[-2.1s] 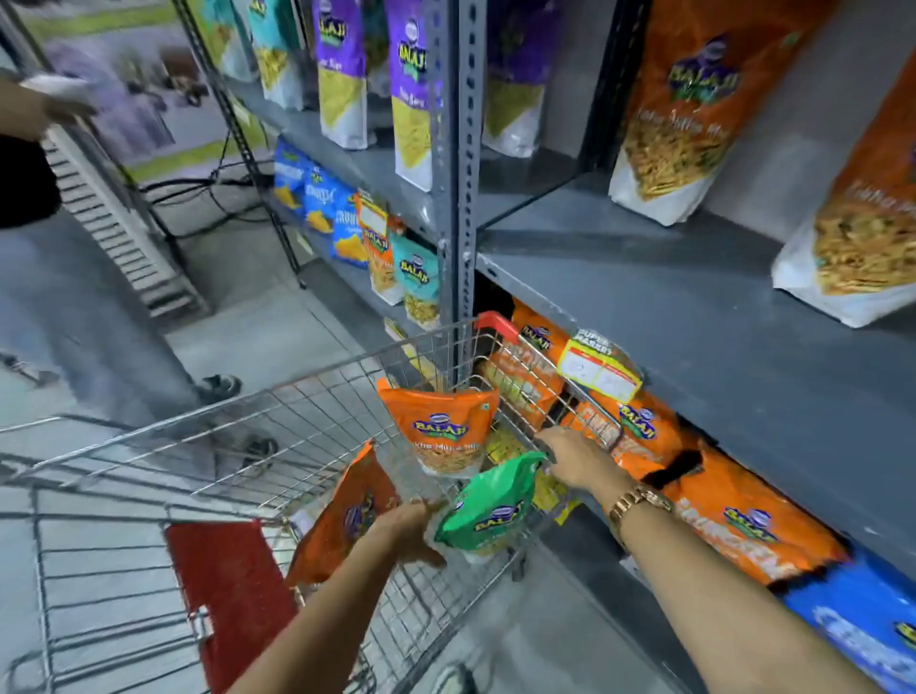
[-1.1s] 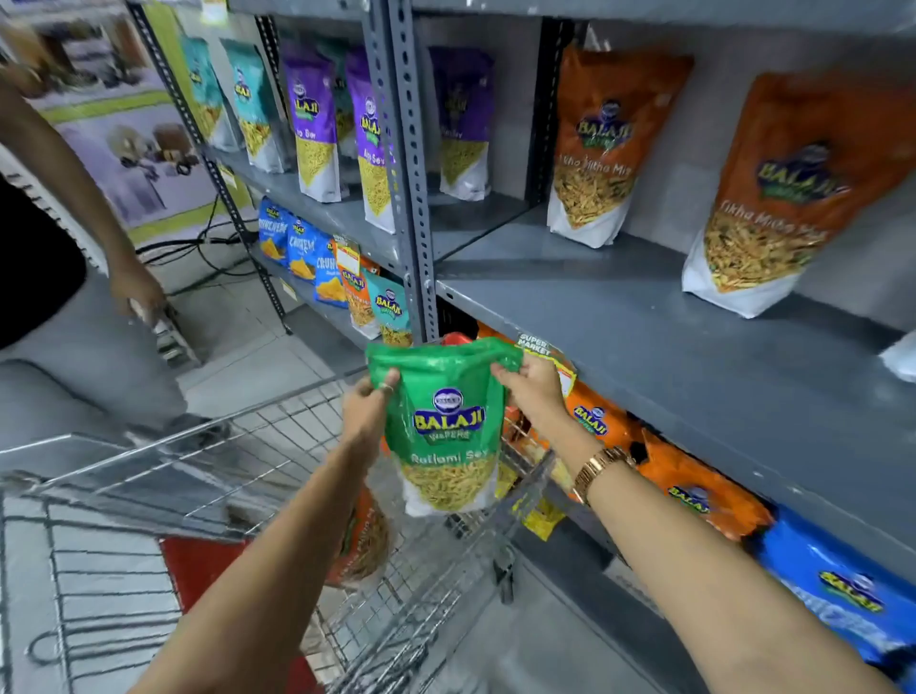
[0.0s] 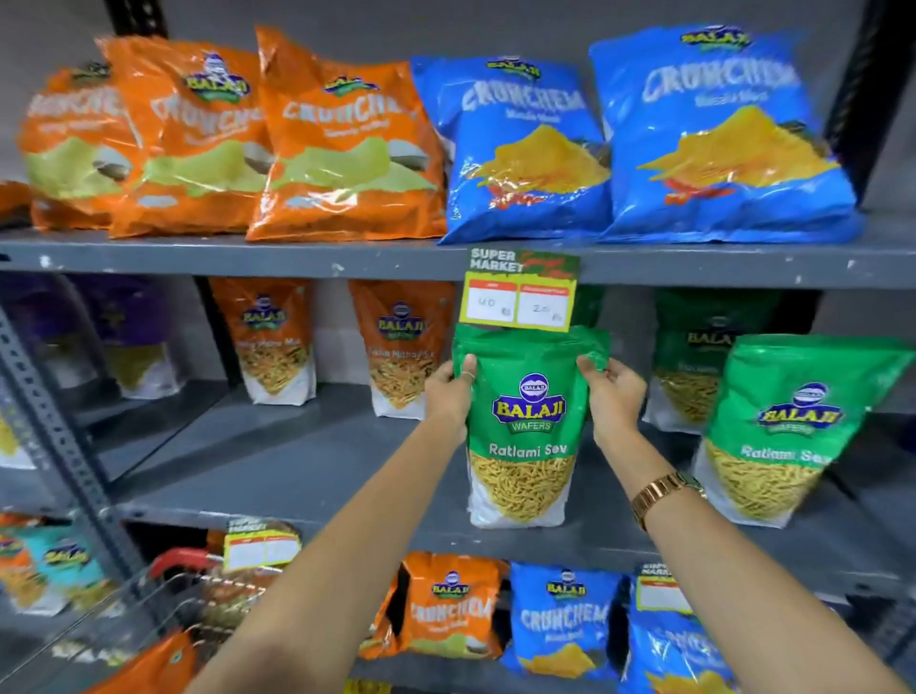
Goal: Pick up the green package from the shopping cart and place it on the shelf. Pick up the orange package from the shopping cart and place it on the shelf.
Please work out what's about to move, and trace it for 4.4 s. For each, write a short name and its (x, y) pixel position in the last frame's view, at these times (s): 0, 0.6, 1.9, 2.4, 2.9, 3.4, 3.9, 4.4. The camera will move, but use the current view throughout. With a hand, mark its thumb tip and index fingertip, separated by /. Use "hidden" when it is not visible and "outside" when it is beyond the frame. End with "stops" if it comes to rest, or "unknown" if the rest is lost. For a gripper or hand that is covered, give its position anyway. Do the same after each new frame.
orange Tikha Mitha Mix packet: (150, 670) (150, 670) (150, 670) (150, 670) outside (122, 645) (224, 463) (314, 395)
left hand: (473, 361)/(481, 363) (485, 355)/(492, 359) (33, 684)/(38, 688) outside outside (42, 606)/(54, 612) (137, 396)/(143, 403) (240, 342)/(249, 347)
right hand: (577, 357)/(580, 371) (594, 355)/(598, 358) (198, 580)/(204, 573) (174, 683)/(200, 627) (181, 658)/(182, 668) (174, 565)/(180, 581) (278, 397)/(286, 423) (349, 345)/(351, 361)

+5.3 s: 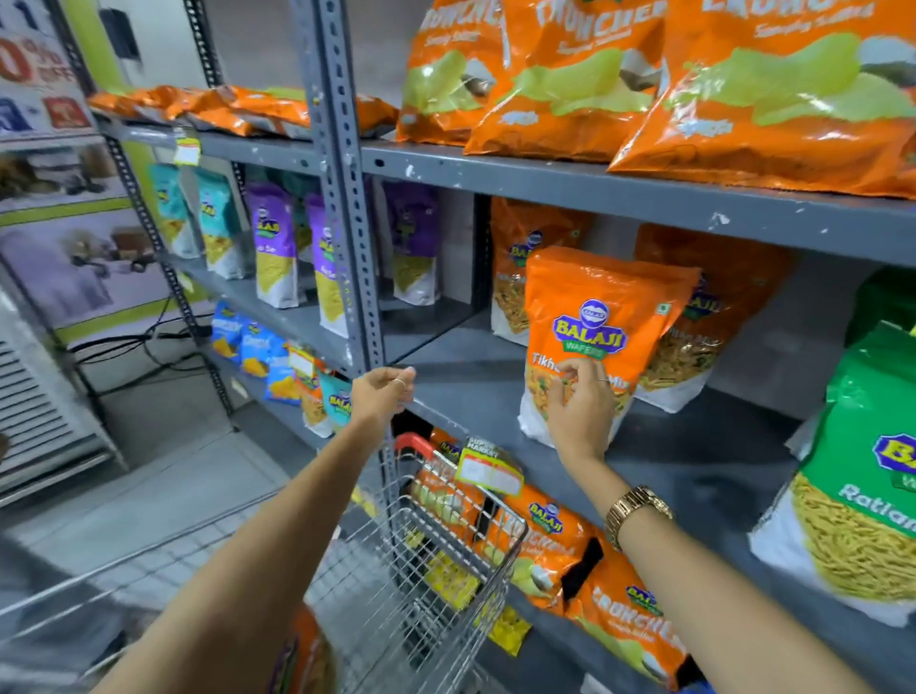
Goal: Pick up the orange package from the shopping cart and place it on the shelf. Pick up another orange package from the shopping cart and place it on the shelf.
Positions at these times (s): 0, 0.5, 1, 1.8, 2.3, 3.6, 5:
orange Tikha Mitha Mix packet: (303, 658) (303, 658) (271, 671) (264, 645) (346, 507) (449, 314) (468, 320)
left hand: (413, 373)/(413, 382) (233, 567)/(236, 565) outside (206, 648)/(201, 652) (290, 445)/(280, 441) (427, 256)/(401, 239) (434, 340)/(448, 357)
right hand: (561, 379)/(561, 371) (388, 478)/(379, 476) (311, 607)/(306, 572) (297, 584)/(295, 585) (386, 450)/(391, 462) (481, 289)/(499, 294) (470, 378)/(492, 370)

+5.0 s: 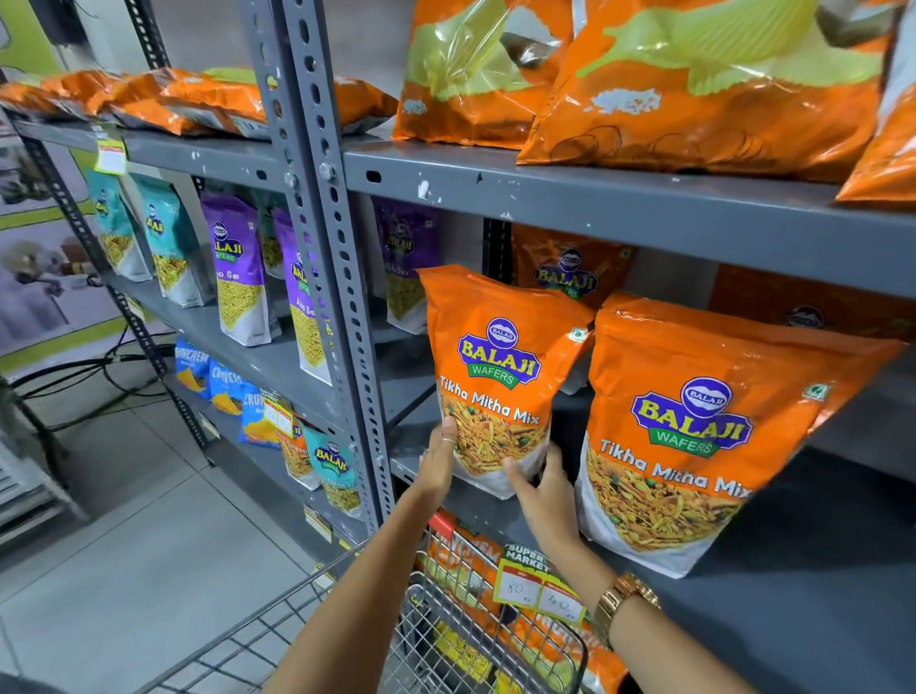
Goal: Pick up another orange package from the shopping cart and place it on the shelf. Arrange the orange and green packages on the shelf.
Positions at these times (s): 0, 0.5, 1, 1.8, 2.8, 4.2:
orange Tikha Mitha Mix packet: (690, 434) (690, 434) (690, 434) (712, 464) (795, 505) (795, 505)
left hand: (454, 409)/(469, 420) (454, 432)/(443, 434) (571, 461)/(559, 458) (631, 478)/(624, 473) (746, 520)/(702, 496) outside
right hand: (505, 460)/(530, 441) (544, 487)/(563, 457) (692, 537)/(718, 531) (724, 554)/(743, 561) outside outside

